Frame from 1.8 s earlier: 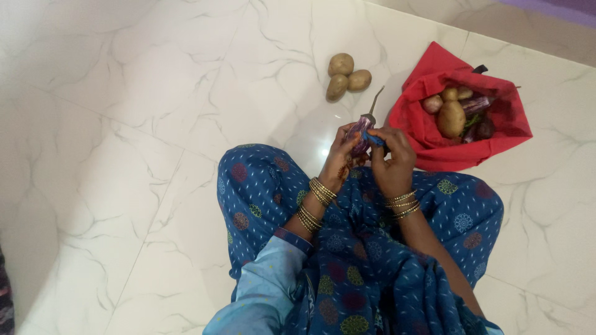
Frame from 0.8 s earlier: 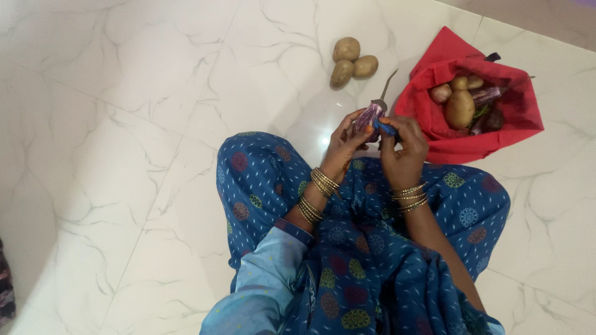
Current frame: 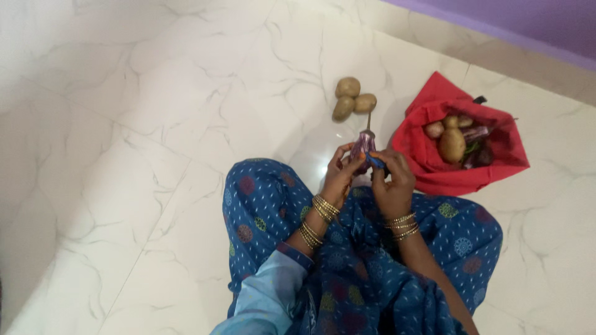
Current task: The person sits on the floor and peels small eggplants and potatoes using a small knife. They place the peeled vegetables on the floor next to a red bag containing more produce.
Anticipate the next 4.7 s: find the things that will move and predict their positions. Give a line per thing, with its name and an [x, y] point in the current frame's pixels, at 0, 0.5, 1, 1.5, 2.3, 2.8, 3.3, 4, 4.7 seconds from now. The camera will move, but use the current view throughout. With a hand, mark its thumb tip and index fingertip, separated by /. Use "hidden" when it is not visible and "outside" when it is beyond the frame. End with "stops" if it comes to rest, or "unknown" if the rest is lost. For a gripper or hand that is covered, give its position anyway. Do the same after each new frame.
small striped purple eggplant with long stem: [363, 149] [356, 149] [357, 152] [355, 154] [361, 156] [356, 157] [307, 120] [292, 115] [285, 115]
small blue peeling knife: [374, 161] [369, 164] [371, 163] [366, 165] [378, 158] [375, 152] [334, 153] [330, 138] [475, 141]
left hand: [361, 157]/[358, 146] [356, 154]/[354, 144] [351, 150]/[356, 142] [346, 147]/[354, 143] [356, 152]/[365, 153] [359, 153]/[356, 153] [316, 123]/[300, 117] [302, 115]/[273, 101] [459, 146]/[445, 140]
right hand: [376, 164]/[373, 153] [370, 166]/[368, 156] [372, 165]/[368, 156] [367, 167]/[364, 156] [375, 160]/[374, 151] [370, 155]/[370, 148] [333, 155]/[331, 150] [331, 140]/[330, 131] [477, 143]/[482, 138]

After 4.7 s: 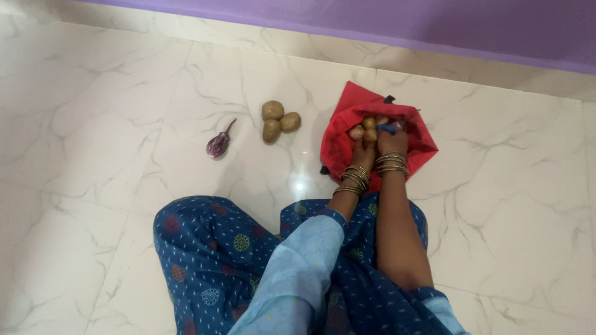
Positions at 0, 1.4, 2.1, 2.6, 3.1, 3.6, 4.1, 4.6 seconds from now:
small blue peeling knife: [386, 128] [263, 172] [275, 163] [280, 161] [267, 168] [264, 175] [272, 167] [284, 158]
left hand: [374, 135]/[364, 131] [255, 158]/[269, 150] [267, 160]/[275, 152] [267, 162]/[279, 155] [260, 157]/[273, 150] [257, 155]/[264, 147] [257, 154]/[255, 149] [275, 163]/[274, 149]
right hand: [387, 129]/[392, 125] [273, 177]/[261, 165] [279, 165]/[272, 156] [282, 162]/[278, 155] [277, 170]/[267, 160] [270, 177]/[260, 167] [274, 166]/[269, 159] [284, 159]/[282, 152]

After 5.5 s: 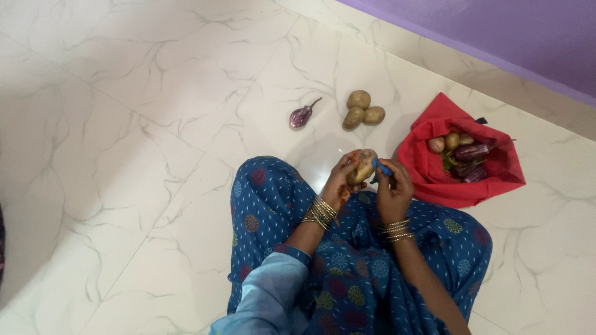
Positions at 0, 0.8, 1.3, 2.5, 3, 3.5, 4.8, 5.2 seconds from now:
large oval potato: [361, 166] [359, 169] [357, 172] [360, 180] [353, 171] [354, 169] [352, 169] [355, 173]
small blue peeling knife: [382, 167] [368, 175] [373, 174] [380, 169] [370, 173] [366, 174] [365, 173] [375, 169]
left hand: [358, 160]/[362, 154] [349, 156]/[366, 160] [350, 158]/[363, 160] [359, 166]/[367, 166] [345, 155]/[359, 158] [343, 152]/[357, 153] [342, 153]/[352, 153] [348, 155]/[359, 159]
right hand: [382, 170]/[382, 162] [370, 176]/[367, 166] [373, 175]/[372, 165] [379, 170]/[378, 163] [370, 173]/[368, 163] [368, 176]/[365, 165] [367, 174]/[363, 165] [375, 170]/[374, 162]

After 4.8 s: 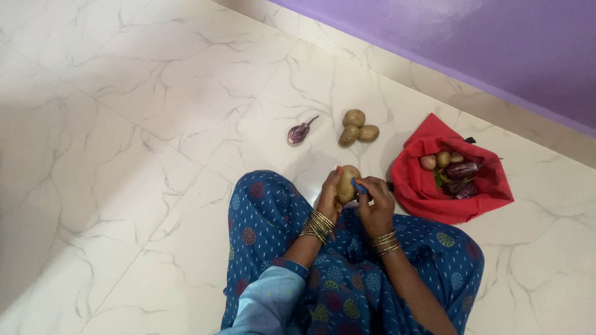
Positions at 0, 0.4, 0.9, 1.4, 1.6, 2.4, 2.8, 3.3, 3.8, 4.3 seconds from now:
small blue peeling knife: [359, 187] [369, 183] [370, 183] [368, 184] [370, 183] [366, 185] [369, 185] [372, 185] [361, 186] [356, 187]
left hand: [338, 168]/[347, 169] [344, 170]/[354, 174] [348, 174]/[355, 176] [351, 177]/[357, 181] [353, 180]/[359, 183] [356, 178]/[359, 179] [358, 179]/[361, 180] [361, 181]/[359, 179] [348, 173]/[352, 175] [341, 168]/[349, 175]

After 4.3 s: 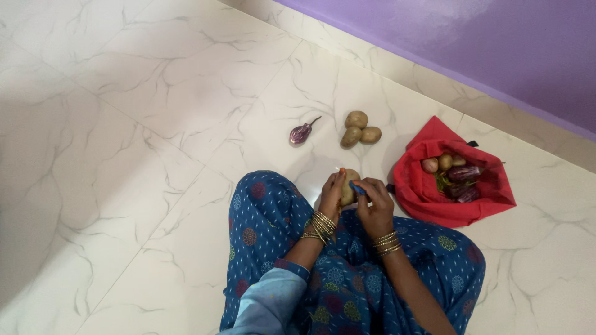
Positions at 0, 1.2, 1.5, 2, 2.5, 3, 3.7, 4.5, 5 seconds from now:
small blue peeling knife: [358, 189] [369, 184] [365, 187] [363, 187] [364, 186] [362, 187] [368, 187] [361, 187] [360, 189]
left hand: [342, 169]/[350, 176] [352, 174]/[357, 179] [348, 174]/[355, 178] [354, 177]/[356, 180] [354, 177]/[358, 180] [351, 177]/[355, 178] [357, 180]/[353, 181] [346, 175]/[353, 176] [346, 175]/[352, 174]

